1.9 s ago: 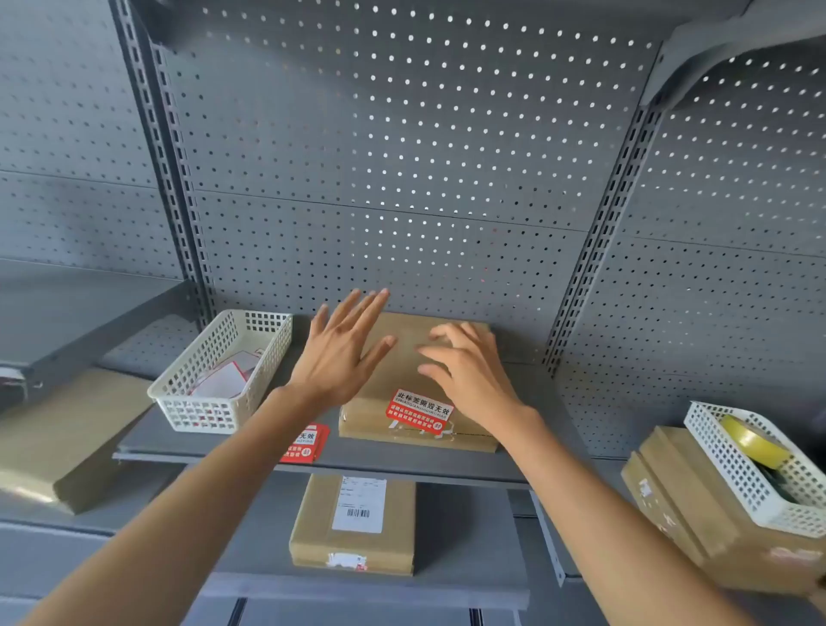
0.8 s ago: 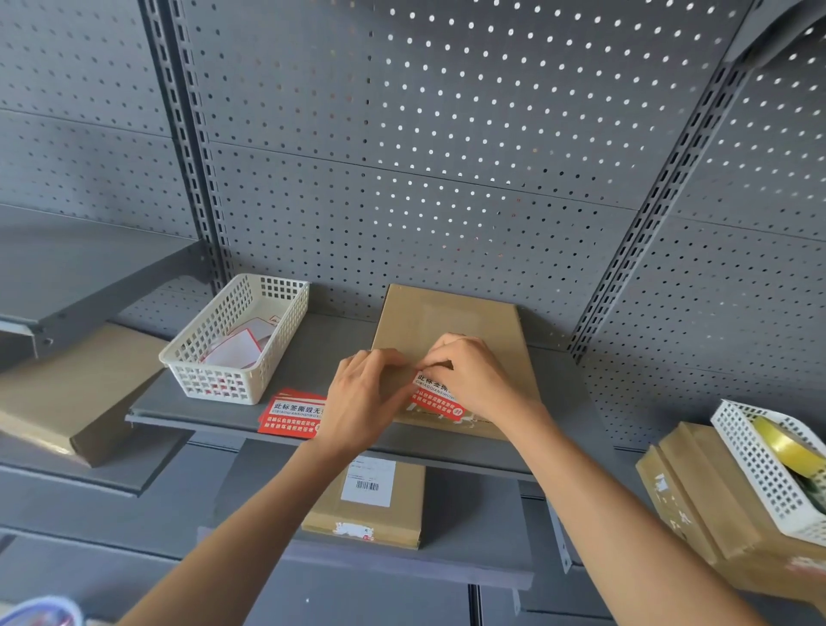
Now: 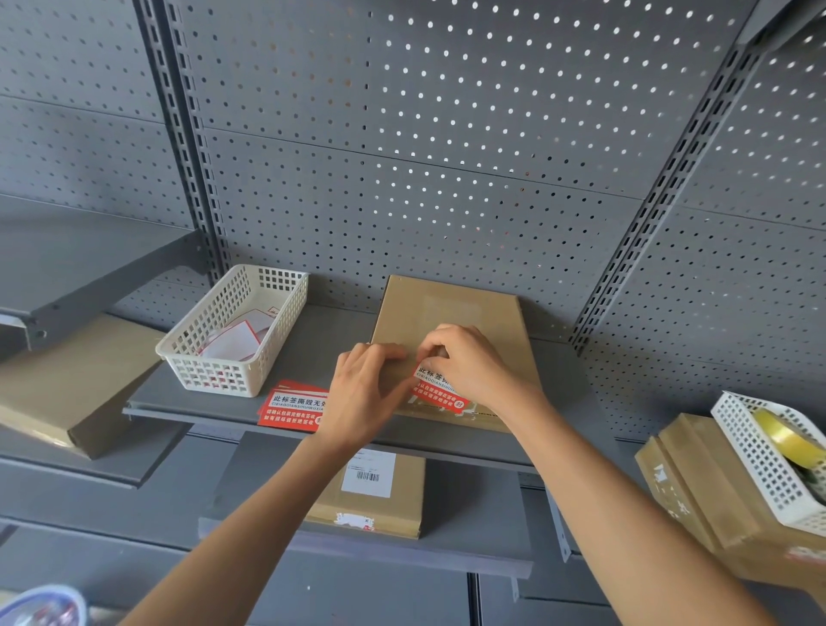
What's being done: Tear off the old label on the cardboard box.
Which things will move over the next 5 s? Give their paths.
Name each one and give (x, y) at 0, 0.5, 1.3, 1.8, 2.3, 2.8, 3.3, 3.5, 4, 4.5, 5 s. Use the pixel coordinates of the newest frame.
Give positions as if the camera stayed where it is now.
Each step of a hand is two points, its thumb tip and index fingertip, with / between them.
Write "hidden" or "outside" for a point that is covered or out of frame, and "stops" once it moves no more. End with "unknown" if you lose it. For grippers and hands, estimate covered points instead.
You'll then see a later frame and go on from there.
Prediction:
left hand: (414, 380)/(401, 357) (415, 380)/(403, 361) (421, 364)/(416, 362) (419, 361)/(414, 361) (422, 356)/(422, 351) (424, 361)/(427, 367) (438, 369)/(435, 362) (429, 371)/(433, 369) (430, 370)/(431, 372) (430, 376)/(429, 363) (428, 372)/(427, 373)
right hand: (424, 362)/(420, 363) (421, 360)/(421, 362) (423, 354)/(422, 361) (438, 369)/(442, 376) (431, 369)/(432, 368) (438, 372)/(441, 361) (438, 372)/(440, 377) (441, 373)/(443, 379) (462, 389)/(467, 381) (468, 389)/(469, 393) (461, 389)/(475, 371)

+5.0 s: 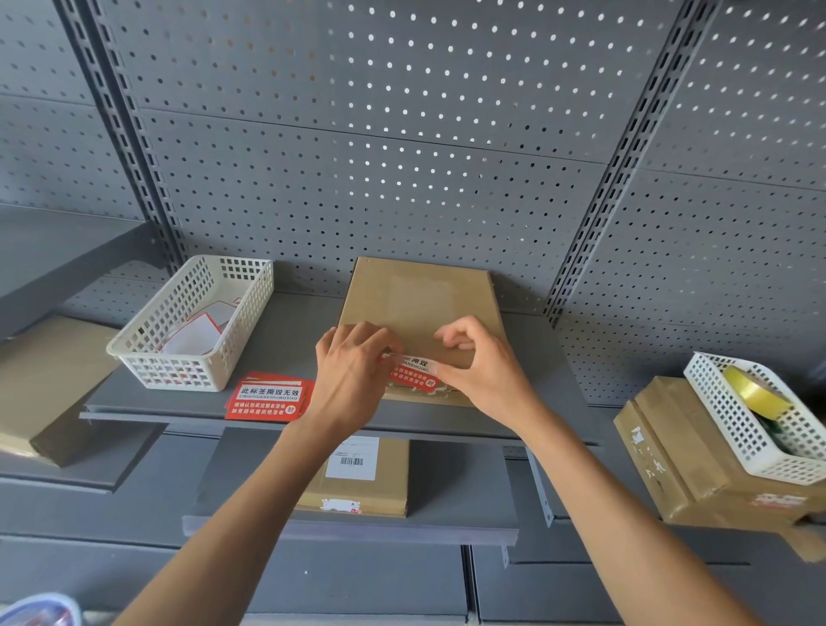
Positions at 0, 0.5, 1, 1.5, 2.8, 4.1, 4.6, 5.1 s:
left hand: (397, 353)/(396, 354) (373, 360)/(364, 335) (381, 366)/(376, 364) (382, 371)/(378, 363) (401, 375)/(391, 362) (425, 373)/(412, 352) (418, 369)/(416, 368) (422, 371)/(421, 348)
right hand: (430, 368)/(444, 348) (401, 361)/(402, 361) (402, 363)/(402, 362) (390, 367)/(391, 364) (410, 358)/(409, 363) (430, 364)/(431, 367) (435, 368)/(435, 352) (443, 366)/(443, 370)

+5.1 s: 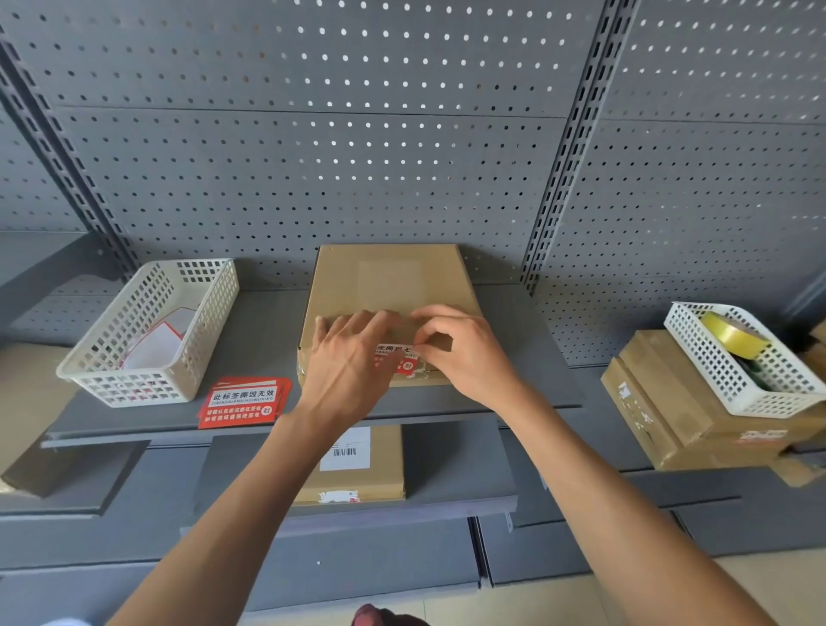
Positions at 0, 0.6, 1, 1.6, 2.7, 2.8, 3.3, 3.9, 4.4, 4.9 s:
red and white label sticker: (400, 360) (402, 363) (394, 364) (382, 361) (385, 388) (385, 390) (404, 398) (384, 390) (363, 397) (366, 401)
left hand: (396, 355)/(392, 331) (389, 353)/(389, 347) (386, 355)/(388, 355) (371, 356)/(366, 336) (350, 398)/(348, 398) (354, 403)/(349, 403) (355, 393)/(352, 381) (359, 398)/(360, 399) (343, 384)/(348, 386) (338, 385)/(335, 390)
right hand: (418, 347)/(418, 351) (417, 355)/(423, 327) (403, 367)/(413, 358) (409, 365)/(411, 367) (415, 384)/(413, 387) (415, 386)/(414, 384) (419, 377)/(420, 375) (394, 395)/(416, 391) (401, 392)/(404, 385) (404, 399)/(398, 405)

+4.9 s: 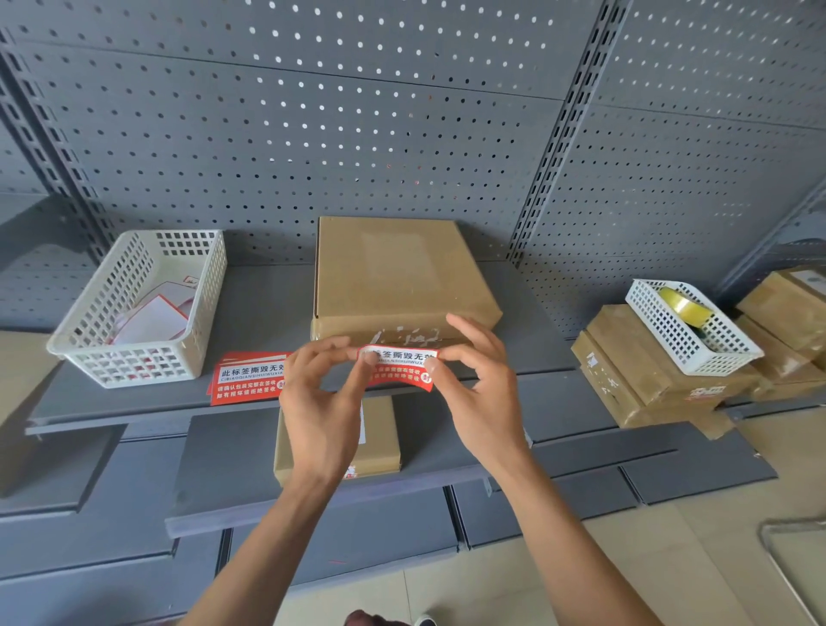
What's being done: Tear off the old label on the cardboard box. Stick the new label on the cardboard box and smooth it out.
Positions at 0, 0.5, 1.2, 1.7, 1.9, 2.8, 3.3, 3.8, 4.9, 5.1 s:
flat brown cardboard box: (399, 281) (399, 281) (404, 278) (418, 246) (417, 227) (412, 225) (411, 228) (412, 229) (408, 228) (406, 221)
red and white label sticker: (399, 367) (420, 369) (415, 358) (418, 275) (425, 242) (422, 230) (422, 228) (422, 232) (419, 225) (420, 217)
left hand: (371, 352)/(368, 357) (416, 390)/(397, 376) (392, 346)/(391, 351) (388, 258)/(393, 266) (389, 219)/(399, 235) (391, 201)/(392, 232) (389, 201)/(388, 239) (389, 205)/(388, 241) (406, 195)/(366, 227) (414, 184)/(366, 215)
right hand: (433, 364)/(429, 370) (433, 357)/(432, 362) (439, 348)/(437, 352) (452, 263)/(446, 280) (458, 232)/(458, 248) (450, 217)/(454, 233) (448, 209)/(452, 226) (446, 216)/(454, 231) (441, 192)/(454, 181) (419, 184)/(447, 175)

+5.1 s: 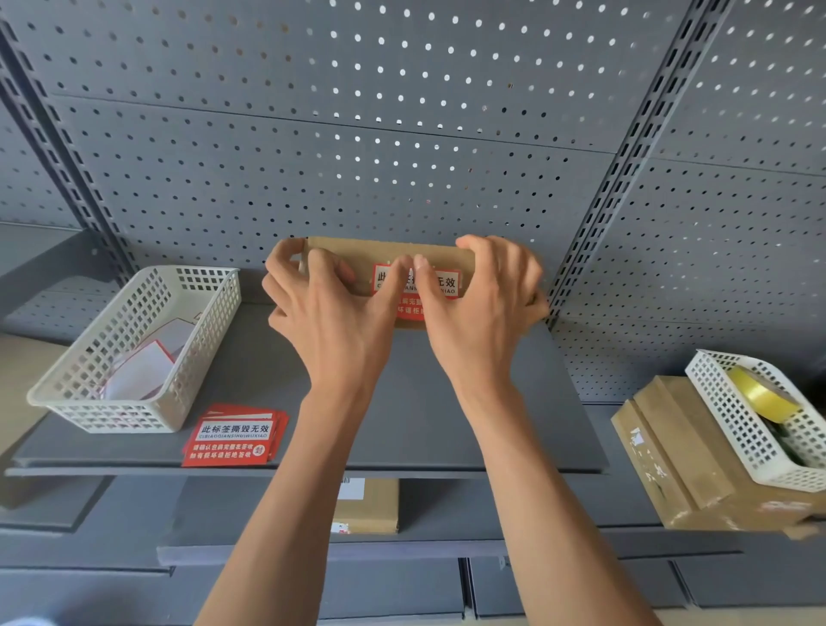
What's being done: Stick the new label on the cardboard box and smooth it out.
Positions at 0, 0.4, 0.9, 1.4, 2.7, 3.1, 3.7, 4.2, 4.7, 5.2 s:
red and white label sticker: (416, 293) (412, 294) (416, 290) (419, 277) (417, 268) stops
left hand: (409, 258)/(354, 287) (387, 260)/(351, 286) (373, 258)/(349, 282) (385, 246)/(348, 268) (386, 252)/(351, 253) (409, 252)/(348, 254) (388, 270)/(349, 254) (407, 257)/(351, 255) (396, 277)/(350, 255) (365, 277)/(355, 258)
right hand: (417, 256)/(455, 245) (434, 261)/(456, 248) (463, 263)/(456, 243) (457, 243)/(456, 230) (463, 246)/(457, 220) (419, 251)/(451, 220) (443, 252)/(452, 215) (424, 259)/(449, 215) (437, 266)/(450, 213) (442, 266)/(450, 216)

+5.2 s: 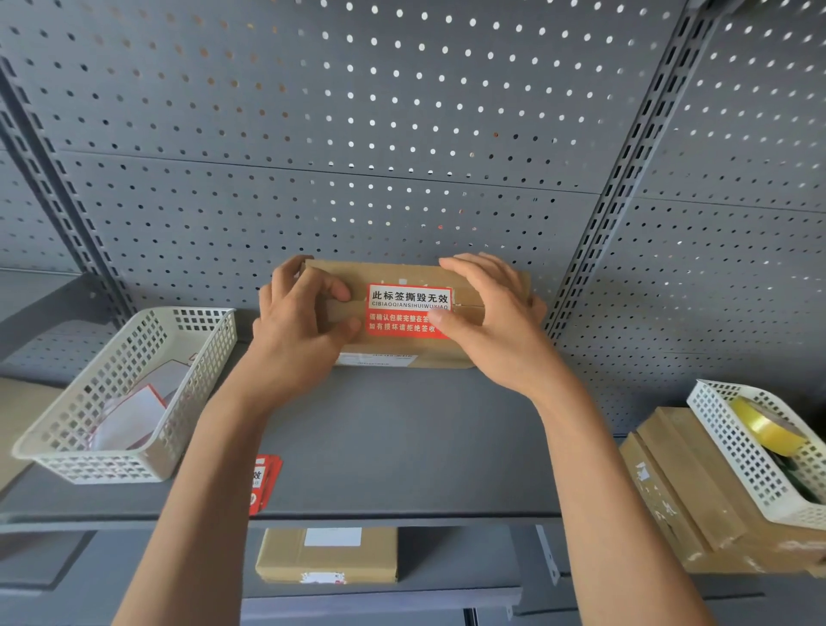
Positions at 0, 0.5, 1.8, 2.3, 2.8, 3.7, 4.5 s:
left hand: (358, 321)/(348, 303) (396, 333)/(344, 302) (387, 333)/(346, 303) (386, 272)/(341, 309) (398, 270)/(357, 280) (370, 270)/(353, 278) (401, 283)/(351, 268)
right hand: (435, 308)/(441, 259) (418, 331)/(438, 258) (435, 334)/(438, 265) (436, 276)/(443, 263) (417, 269)/(442, 277) (450, 272)/(446, 267) (420, 287)/(447, 263)

